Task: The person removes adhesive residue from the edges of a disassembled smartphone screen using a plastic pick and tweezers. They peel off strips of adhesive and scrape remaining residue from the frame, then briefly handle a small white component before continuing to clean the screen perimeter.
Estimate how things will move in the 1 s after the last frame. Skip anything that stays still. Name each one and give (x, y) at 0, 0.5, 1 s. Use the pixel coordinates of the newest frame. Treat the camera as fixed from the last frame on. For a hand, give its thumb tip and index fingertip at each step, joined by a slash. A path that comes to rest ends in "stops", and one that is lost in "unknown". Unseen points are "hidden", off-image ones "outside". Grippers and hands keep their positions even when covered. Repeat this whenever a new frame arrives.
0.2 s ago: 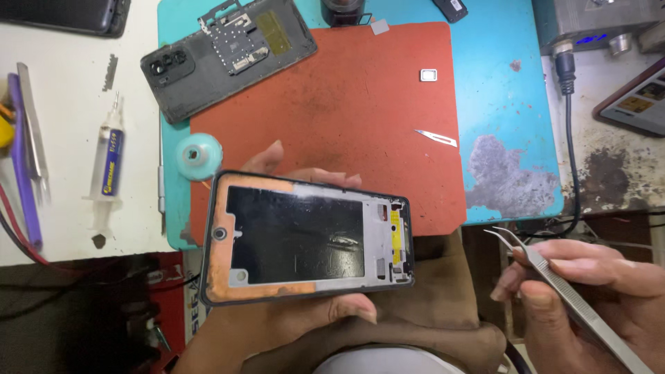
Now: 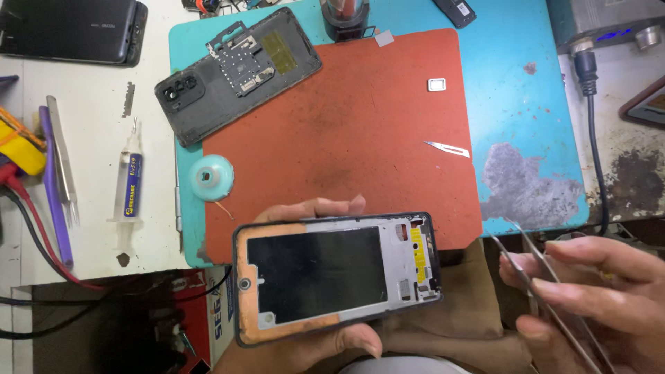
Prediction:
curved metal tweezers: (551, 298) (401, 277) (467, 278)
left hand: (375, 344)/(310, 213) (352, 313)/(309, 213) (364, 317)/(310, 217)
right hand: (515, 298)/(537, 269) (394, 302)/(396, 284) (436, 276)/(439, 253)

